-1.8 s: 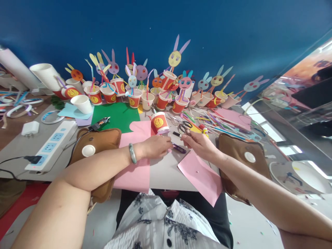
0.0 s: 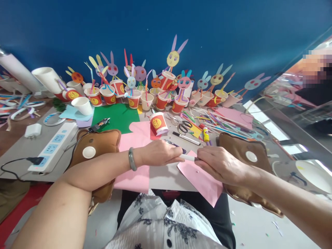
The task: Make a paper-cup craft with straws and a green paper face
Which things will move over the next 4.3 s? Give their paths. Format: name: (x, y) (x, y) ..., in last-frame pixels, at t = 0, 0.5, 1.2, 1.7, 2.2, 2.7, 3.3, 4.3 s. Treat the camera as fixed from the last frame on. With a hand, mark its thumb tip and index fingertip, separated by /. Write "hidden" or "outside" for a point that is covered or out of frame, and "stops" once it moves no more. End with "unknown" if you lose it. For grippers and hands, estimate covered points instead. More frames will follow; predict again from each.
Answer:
white marker with dark red end: (188, 158) (183, 138) (181, 140) (183, 144) (185, 145) (187, 145) (187, 145) (184, 159)
dark red marker cap: (197, 160) (219, 142) (212, 144) stops
left hand: (185, 162)/(175, 156) (180, 142)/(174, 148) (177, 153)/(169, 155) (168, 166)/(169, 158) (172, 172)/(173, 153) (175, 169)/(174, 153) (177, 168)/(177, 150) (169, 169)/(173, 155)
right hand: (193, 161)/(198, 167) (223, 144)/(227, 147) (179, 144)/(174, 139) (180, 150)/(179, 142) (181, 149)/(182, 145) (183, 148)/(182, 144) (183, 146)/(183, 145) (186, 156)/(179, 158)

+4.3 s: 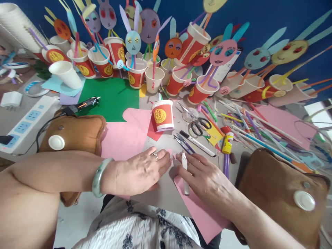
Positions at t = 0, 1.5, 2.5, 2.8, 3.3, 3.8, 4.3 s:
white marker with dark red end: (185, 173) (211, 173) (185, 171) stops
left hand: (160, 180)/(172, 163) (166, 181)/(171, 158) (170, 182)/(169, 161) (169, 182)/(168, 161) (166, 181)/(169, 162) (164, 188)/(170, 166) (161, 194)/(170, 166)
right hand: (188, 170)/(178, 168) (193, 157)/(188, 148) (182, 166)/(172, 157) (182, 165)/(172, 157) (181, 167)/(171, 157) (180, 167)/(172, 159) (186, 166)/(168, 156)

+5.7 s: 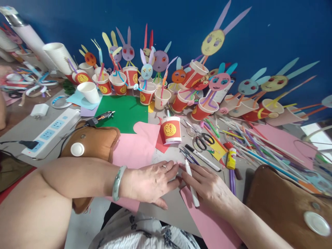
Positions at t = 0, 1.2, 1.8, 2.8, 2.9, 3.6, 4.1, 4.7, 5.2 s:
white marker with dark red end: (192, 183) (192, 181) (192, 180) (193, 180) (194, 180) (193, 179) (196, 180) (209, 180) (206, 175)
left hand: (168, 209)/(179, 177) (167, 206)/(179, 177) (166, 204)/(181, 177) stops
right hand: (191, 179)/(180, 175) (192, 178)/(178, 172) (190, 178)/(177, 172) (191, 177)/(177, 169) (193, 177)/(178, 170) (192, 177)/(179, 171) (191, 179)/(181, 168) (193, 169)/(189, 164) (191, 167)/(188, 164)

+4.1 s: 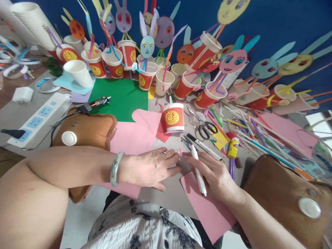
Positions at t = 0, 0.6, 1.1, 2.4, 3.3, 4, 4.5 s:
white marker with dark red end: (198, 169) (212, 170) (208, 165) (207, 167) stops
right hand: (193, 168)/(183, 158) (194, 159)/(192, 153) (192, 156)/(190, 154) (193, 158)/(192, 158) (193, 159)/(193, 160) (191, 159)/(192, 159) (190, 158)/(192, 159)

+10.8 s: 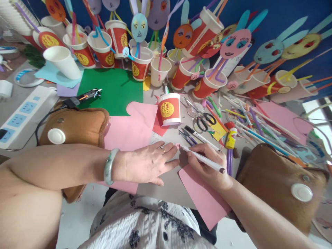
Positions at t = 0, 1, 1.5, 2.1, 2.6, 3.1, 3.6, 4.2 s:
white marker with dark red end: (204, 160) (215, 164) (215, 165) (214, 165) (205, 164) (201, 163) (198, 162) (198, 162)
left hand: (162, 182)/(177, 159) (161, 183)/(178, 160) (164, 182)/(181, 160) (169, 178)/(179, 156) (165, 172)/(171, 153) (165, 173)/(175, 153) (164, 172)/(179, 150) (164, 173)/(174, 150)
right hand: (189, 150)/(192, 154) (197, 153)/(199, 153) (198, 153)/(202, 154) (197, 153)/(200, 153) (190, 154)/(192, 155) (186, 154)/(188, 156) stops

